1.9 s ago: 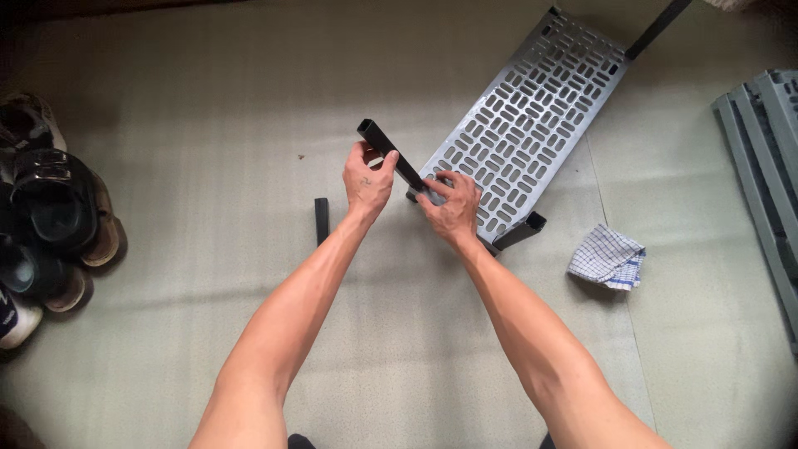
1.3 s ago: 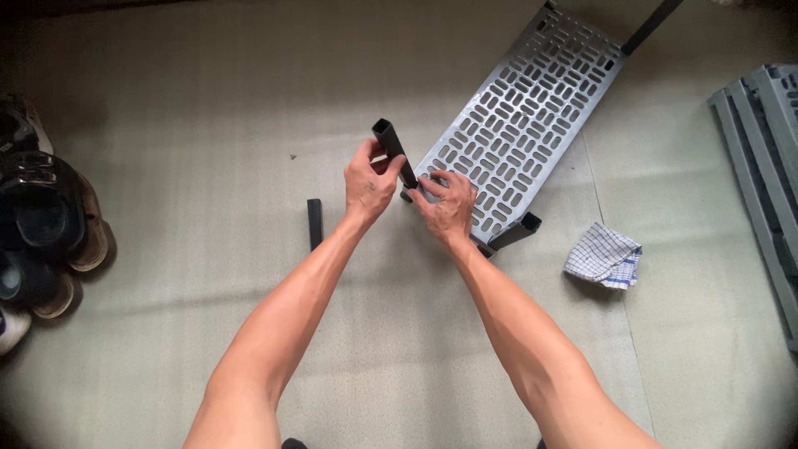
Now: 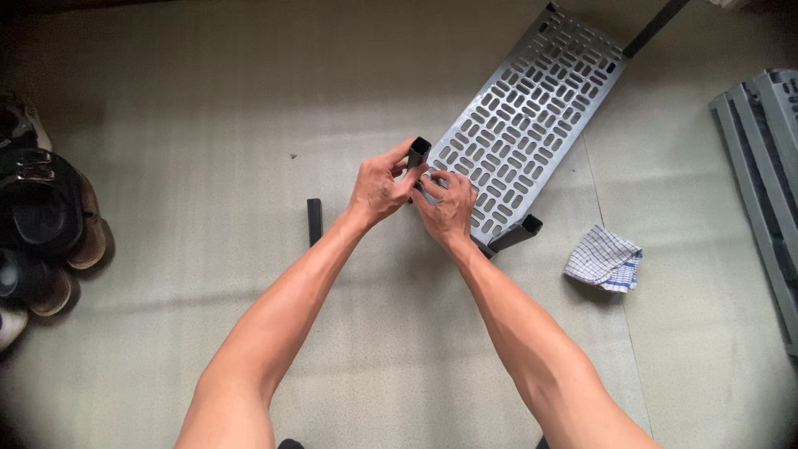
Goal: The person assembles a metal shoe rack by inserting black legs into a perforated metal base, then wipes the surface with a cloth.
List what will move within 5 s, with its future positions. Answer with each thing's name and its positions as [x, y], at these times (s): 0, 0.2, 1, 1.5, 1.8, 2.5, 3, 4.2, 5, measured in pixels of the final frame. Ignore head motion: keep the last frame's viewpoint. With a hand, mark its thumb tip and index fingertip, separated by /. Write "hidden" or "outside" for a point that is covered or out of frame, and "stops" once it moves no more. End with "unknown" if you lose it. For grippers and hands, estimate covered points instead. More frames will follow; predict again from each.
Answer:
left hand: [422, 166]/[425, 143] [421, 165]/[425, 142] [424, 166]/[429, 144] [416, 194]/[410, 176] [416, 192]/[410, 184] [398, 149]/[414, 165] [412, 147]/[415, 158] [401, 148]/[414, 164] [414, 190]/[413, 183]
right hand: [412, 195]/[420, 182] [413, 195]/[420, 182] [415, 187]/[422, 184] [427, 180]/[419, 171] [427, 181]/[424, 171] [431, 159]/[428, 156] [431, 158]/[413, 164] [432, 144]/[415, 153] [380, 105]/[411, 127]

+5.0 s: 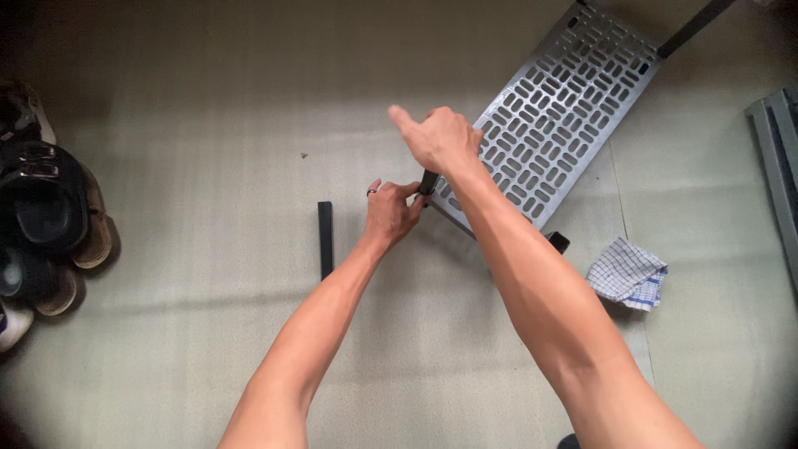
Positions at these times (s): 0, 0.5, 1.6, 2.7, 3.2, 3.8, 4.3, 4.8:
gray perforated shelf with black legs: [550, 130] [550, 130] [519, 129] [437, 132] [399, 150] [395, 155] [395, 155] [388, 146]
black square tube leg: [430, 178] [434, 175] [375, 133] [291, 45] [270, 31] stops
black square tube leg: [325, 242] [325, 242] [325, 242] [325, 242] [325, 242] [358, 229] [475, 187] [520, 179]
left hand: [425, 196]/[424, 188] [432, 200]/[417, 197] [455, 236]/[444, 215] [340, 175]/[290, 163] [354, 219]/[326, 206] [360, 209]/[349, 207] [451, 189]/[440, 188] [470, 204]/[465, 183]
right hand: [394, 108]/[425, 131] [428, 102]/[433, 136] [513, 170]/[517, 169] [482, 180]/[470, 181] [424, 210]/[418, 214] [397, 188]/[400, 185] [480, 143]/[488, 139] [513, 152]/[514, 133]

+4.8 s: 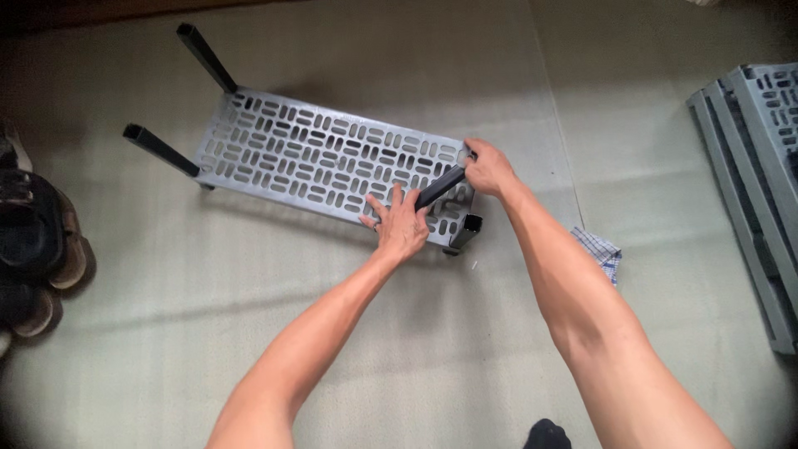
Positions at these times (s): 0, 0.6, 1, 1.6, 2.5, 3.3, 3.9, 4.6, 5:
gray perforated shelf with black legs: [337, 162] [317, 176] stops
black square tube leg: [438, 190] [397, 201] [434, 192] [493, 159] [487, 165] [482, 165] stops
left hand: [425, 213]/[420, 192] [390, 215]/[385, 198] [422, 205]/[416, 187] [433, 209]/[425, 178] [451, 207]/[449, 176] [451, 206]/[449, 176] [457, 187]/[460, 177] stops
right hand: [467, 159]/[467, 140] [456, 192]/[457, 172] [444, 166]/[439, 178] [466, 163]/[469, 161] [464, 180]/[468, 165] [465, 183]/[466, 171] [475, 181]/[468, 173] [466, 193]/[466, 173] [470, 189]/[466, 173]

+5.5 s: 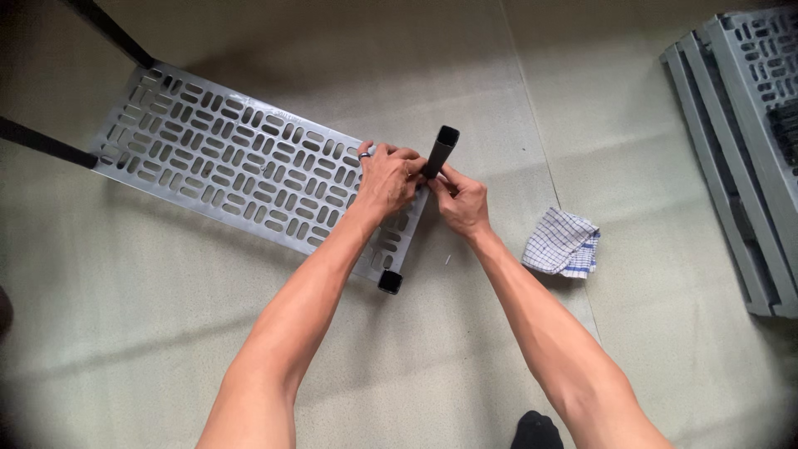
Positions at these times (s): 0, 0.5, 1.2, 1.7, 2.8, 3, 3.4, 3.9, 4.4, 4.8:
gray perforated shelf with black legs: [259, 168] [259, 168] [259, 168] [259, 168] [259, 168] [259, 168] [259, 168] [271, 175] [296, 166] [340, 145]
black square tube leg: [115, 30] [115, 30] [115, 30] [115, 30] [115, 30] [115, 30] [115, 30] [117, 36] [135, 37] [160, 48]
black square tube leg: [439, 152] [436, 148] [439, 147] [433, 148] [434, 164] [434, 168] [434, 164] [438, 154] [464, 133] [504, 72]
left hand: [419, 177]/[429, 169] [431, 175]/[418, 151] [438, 134]/[433, 139] [437, 144]/[419, 144] [418, 194]/[407, 156] [419, 195]/[408, 157] [418, 194]/[406, 155] [329, 262]/[339, 209] [354, 242]/[343, 195] [407, 207]/[398, 170]
right hand: [432, 181]/[432, 156] [451, 165]/[431, 155] [455, 149]/[438, 136] [457, 116]/[435, 131] [398, 83]/[426, 101] [391, 103]/[429, 117] [401, 97]/[429, 106] [459, 134]/[460, 123] [474, 176]/[463, 161] [486, 211]/[497, 203]

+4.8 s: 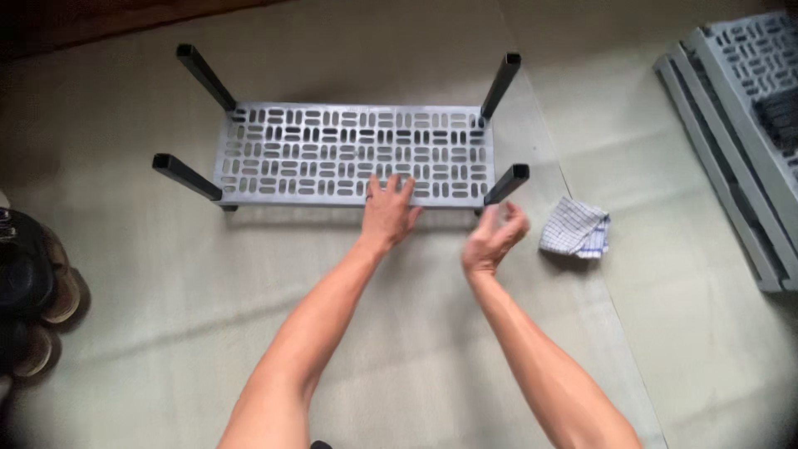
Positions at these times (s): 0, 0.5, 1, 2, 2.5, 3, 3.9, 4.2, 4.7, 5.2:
gray perforated shelf with black legs: [357, 156] [351, 161] [369, 141] [337, 141] stops
black square tube leg: [208, 79] [200, 86] [216, 83] [239, 87] stops
black square tube leg: [500, 86] [493, 89] [498, 48] [482, 56] stops
bundle of black tube legs: [778, 118] [778, 118] [778, 118] [778, 118] [778, 118] outside [602, 141] [599, 147] [592, 162] [592, 162]
left hand: [418, 212]/[409, 178] [342, 212]/[329, 186] [366, 195]/[352, 169] [575, 153]/[571, 123] [655, 120]/[654, 75] [659, 117]/[656, 56] [550, 184]/[541, 135] [605, 173]/[592, 145] [694, 158]/[661, 160] [693, 153]/[675, 143]
right hand: [491, 210]/[502, 203] [414, 240]/[435, 200] [436, 204]/[458, 167] [609, 140]/[640, 104] [679, 113]/[700, 91] [671, 123]/[697, 98] [619, 169]/[638, 138] [681, 158]/[703, 130] [736, 163]/[754, 146] [711, 181]/[745, 138]

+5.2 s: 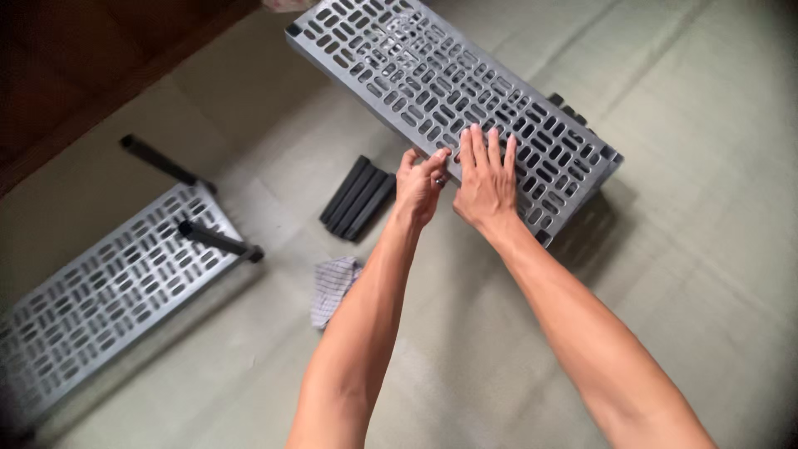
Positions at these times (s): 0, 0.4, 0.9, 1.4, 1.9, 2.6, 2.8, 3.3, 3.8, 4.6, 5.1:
gray perforated shelf panel: [451, 100] [319, 128] [171, 262] [62, 422] [97, 428] [157, 387] [154, 391] [142, 411] [157, 402] [185, 404] [182, 410]
blue and white checkered cloth: [334, 291] [334, 291] [334, 291] [334, 291] [286, 304] [285, 276] [260, 306] [259, 325] [261, 286] [295, 276] [251, 346]
left hand: [442, 155]/[429, 146] [365, 190]/[351, 183] [263, 302]/[249, 279] [185, 423]/[168, 404] [173, 441]/[163, 425] [227, 396]/[240, 388] [225, 397]/[244, 397] [198, 382]/[179, 360] [197, 381]/[177, 358] [208, 402]/[182, 376] outside/[160, 421]
right hand: [466, 181]/[469, 129] [398, 207]/[377, 157] [298, 291]/[249, 267] [187, 443]/[139, 401] [278, 315]/[270, 281] [295, 290]/[266, 264] [277, 320]/[236, 305] [240, 371]/[236, 321] [240, 308]/[233, 272] [273, 302]/[273, 267] [255, 374]/[232, 346]

